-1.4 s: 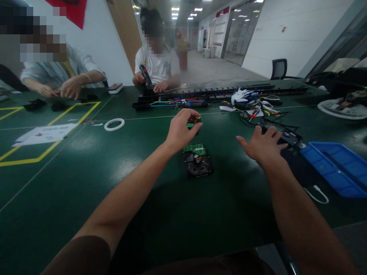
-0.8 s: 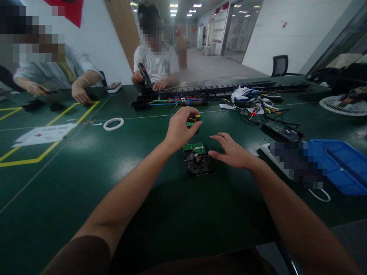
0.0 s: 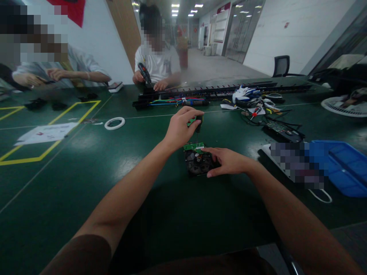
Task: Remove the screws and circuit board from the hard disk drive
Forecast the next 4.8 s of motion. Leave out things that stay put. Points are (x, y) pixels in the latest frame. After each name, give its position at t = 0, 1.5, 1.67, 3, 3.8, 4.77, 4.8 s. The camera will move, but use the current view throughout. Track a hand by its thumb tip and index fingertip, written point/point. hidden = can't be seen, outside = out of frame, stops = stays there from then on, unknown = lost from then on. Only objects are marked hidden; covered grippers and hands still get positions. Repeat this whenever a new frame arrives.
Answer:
left hand: (198, 121)/(205, 114) (202, 122)/(196, 116) (200, 121)/(196, 114) (201, 123)/(200, 116) (202, 126)/(205, 116) (201, 124)/(202, 117) (200, 124)/(202, 117)

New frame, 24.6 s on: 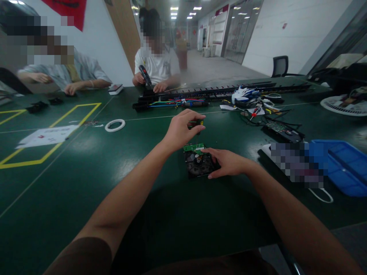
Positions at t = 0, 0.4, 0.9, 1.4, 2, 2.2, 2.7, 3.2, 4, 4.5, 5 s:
left hand: (203, 126)/(206, 118) (203, 126)/(205, 118) (201, 125)/(201, 113) (198, 125)/(204, 115) (205, 128)/(209, 118) (205, 127)/(205, 123) (201, 125)/(201, 117) (198, 125)/(201, 114) (196, 125)/(202, 114) (203, 126)/(208, 118) (196, 124)/(202, 111)

